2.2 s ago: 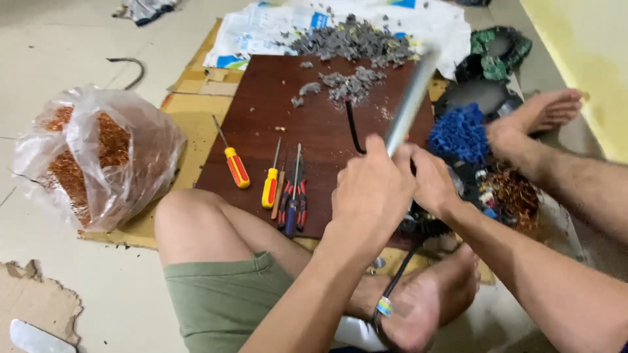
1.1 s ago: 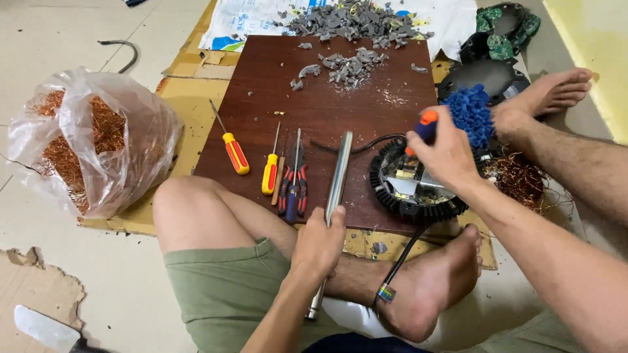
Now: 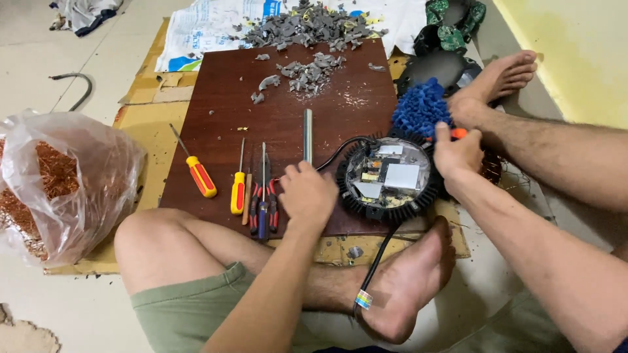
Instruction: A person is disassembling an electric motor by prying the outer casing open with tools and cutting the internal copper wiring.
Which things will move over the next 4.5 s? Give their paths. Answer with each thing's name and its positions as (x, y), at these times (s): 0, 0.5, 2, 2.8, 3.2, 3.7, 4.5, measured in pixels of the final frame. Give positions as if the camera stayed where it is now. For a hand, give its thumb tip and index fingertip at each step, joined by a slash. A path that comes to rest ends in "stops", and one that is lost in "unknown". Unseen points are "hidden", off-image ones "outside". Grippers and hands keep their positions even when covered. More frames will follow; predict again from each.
shiny metal pipe: (307, 172) (287, 186) stops
stubby blue and orange screwdriver: (451, 134) (446, 147) (443, 149) (355, 170) (325, 192) (343, 182) (342, 184)
left hand: (328, 175)/(307, 172) (377, 164)/(348, 168) (352, 182)/(352, 171) (361, 168)/(365, 194) (332, 195)/(333, 198) (340, 175)/(322, 183) (337, 173)/(326, 191)
right hand: (441, 124)/(461, 138) (434, 141)/(457, 143) (430, 146)/(453, 145) (357, 181)/(367, 178) (350, 206)/(349, 187) (410, 157)/(418, 148) (411, 158)/(417, 147)

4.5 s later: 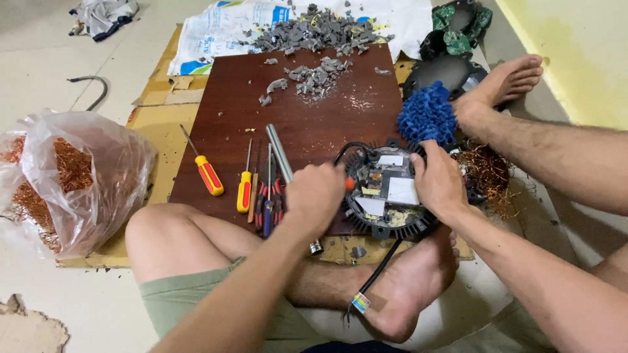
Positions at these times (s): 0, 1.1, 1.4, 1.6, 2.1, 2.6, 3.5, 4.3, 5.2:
stubby blue and orange screwdriver: (345, 183) (337, 168) (336, 172) (322, 178) (336, 165) (337, 180) (337, 209) (229, 182) (229, 182)
long screwdriver with dark blue handle: (269, 198) (269, 198) (269, 198) (269, 198) (269, 198) (269, 198) (269, 198) (259, 180) (266, 200)
left hand: (341, 172)/(330, 190) (318, 160)/(316, 166) (327, 160)/(320, 172) (316, 169)/(315, 182) (339, 158)/(328, 159) (337, 170)/(328, 180) (345, 211)/(335, 216) (265, 198)/(258, 200) (268, 191)/(254, 193)
right hand: (414, 157)/(420, 147) (410, 150)/(414, 140) (413, 153)/(416, 143) (414, 151)/(417, 142) (408, 150)/(411, 140) (406, 152)/(409, 142) (358, 177)/(371, 170) (363, 183)/(372, 175) (362, 186)/(371, 179)

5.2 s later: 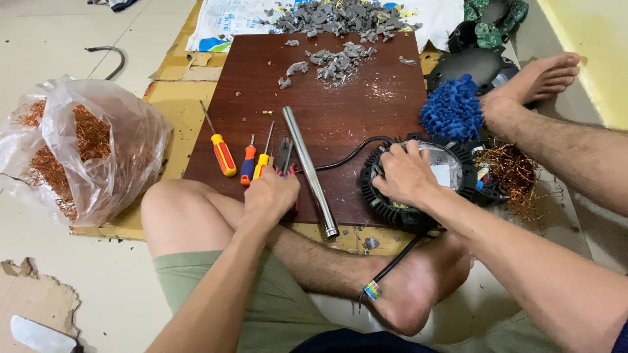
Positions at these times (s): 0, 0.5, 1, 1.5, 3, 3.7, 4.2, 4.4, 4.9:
long screwdriver with dark blue handle: (312, 187) (335, 207) (345, 195) (336, 192) (358, 174) (359, 173) (365, 173) (363, 175) (358, 153)
small dark component fragment: hidden hidden hidden hidden (373, 186) (382, 183) (387, 190) (463, 138) hidden
left hand: (285, 176)/(271, 178) (329, 212)/(323, 215) (337, 194)/(326, 205) (334, 188)/(329, 201) (363, 186)/(364, 179) (368, 180)/(367, 181) (379, 187)/(377, 187) (369, 184)/(370, 185) (375, 187)/(382, 173)
right hand: (380, 179)/(389, 173) (383, 179)/(387, 170) (381, 177)/(389, 169) (381, 172)/(393, 168) (388, 190)/(379, 182) (394, 180)/(391, 181) (399, 178)/(393, 185) (478, 132)/(470, 136) (434, 154)/(454, 136)

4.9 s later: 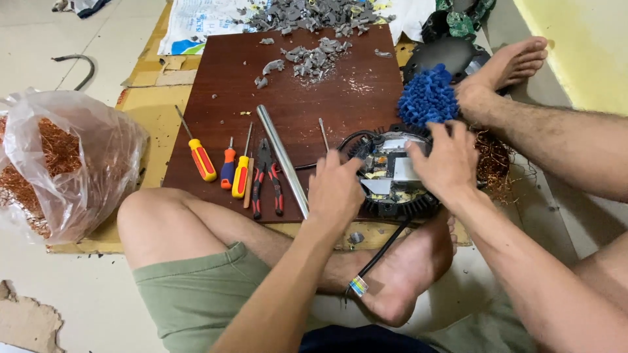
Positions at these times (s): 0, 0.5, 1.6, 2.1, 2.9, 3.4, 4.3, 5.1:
shiny metal pipe: (286, 167) (286, 167) (276, 160) (260, 146) stops
long screwdriver with dark blue handle: (327, 149) (322, 170) (322, 170) (322, 170) (307, 189) (317, 208) hidden (320, 179)
red and black pliers: (266, 171) (266, 171) (266, 171) (239, 160) (237, 168) stops
left hand: (353, 181)/(359, 168) (353, 182)/(355, 176) (295, 204)/(299, 193) (260, 178)/(261, 168) (322, 213)/(317, 212) (321, 211)/(332, 203) (374, 215)/(373, 212) (318, 183)/(323, 179)
right hand: (410, 145)/(428, 126) (421, 146)/(417, 128) (428, 145)/(424, 126) (425, 146)/(423, 125) (416, 151)/(434, 138) (418, 150)/(432, 136) (409, 149)/(424, 138) (411, 149)/(428, 137)

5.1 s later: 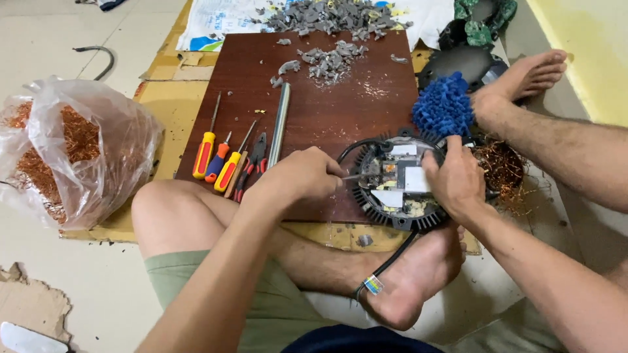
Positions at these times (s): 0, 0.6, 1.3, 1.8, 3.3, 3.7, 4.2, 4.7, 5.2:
round black finned motor housing: (403, 178) (412, 181) (406, 178) (404, 185) (395, 177) (417, 88) (347, 78) (366, 55) (348, 55)
long screwdriver with dark blue handle: (345, 177) (355, 187) (367, 200) hidden (319, 174) (311, 175) (306, 177) (307, 182) (301, 185)
left hand: (336, 183)/(340, 180) (369, 196)/(368, 196) (345, 210)/(349, 213) (347, 200)/(343, 199) (320, 186)/(323, 177) (311, 189)/(314, 183) (308, 193)/(316, 186) (308, 196)/(313, 189) (305, 197)/(308, 190)
right hand: (427, 156)/(445, 144) (434, 160)/(451, 148) (429, 154)/(445, 143) (413, 156)/(427, 143) (403, 184)/(440, 186) (422, 93)/(450, 78) (370, 99)/(361, 63) (378, 73)/(387, 40) (365, 71)/(362, 39)

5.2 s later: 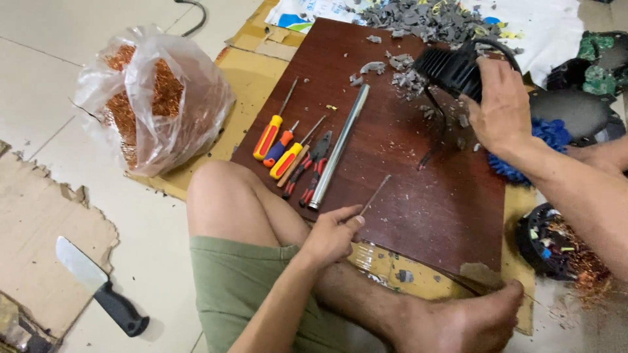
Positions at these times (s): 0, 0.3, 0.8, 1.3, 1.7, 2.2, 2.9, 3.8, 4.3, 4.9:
round black finned motor housing: (453, 75) (436, 95) (478, 118) (467, 216) (463, 213) (466, 220) (466, 226) (470, 224) (471, 221) (469, 240)
long screwdriver with dark blue handle: (361, 214) (366, 216) (361, 206) (399, 241) (407, 237) (421, 235) (404, 263) (432, 246) (432, 255) (388, 253)
left hand: (358, 221)/(362, 210) (361, 223)/(367, 214) (358, 222)/(359, 199) (396, 252)/(405, 238) (398, 248)/(408, 237) (409, 239)/(411, 234) (400, 253)/(409, 246) (424, 256)/(430, 246) (423, 279)/(433, 258) (388, 272)/(399, 256)
right hand: (467, 98)/(479, 61) (470, 116)/(460, 75) (502, 119)/(518, 109) (490, 217)/(525, 228) (496, 173)/(523, 167) (499, 195)/(515, 179) (505, 206)/(527, 194) (496, 185)/(515, 185) (494, 180)/(512, 182) (480, 191)/(492, 192)

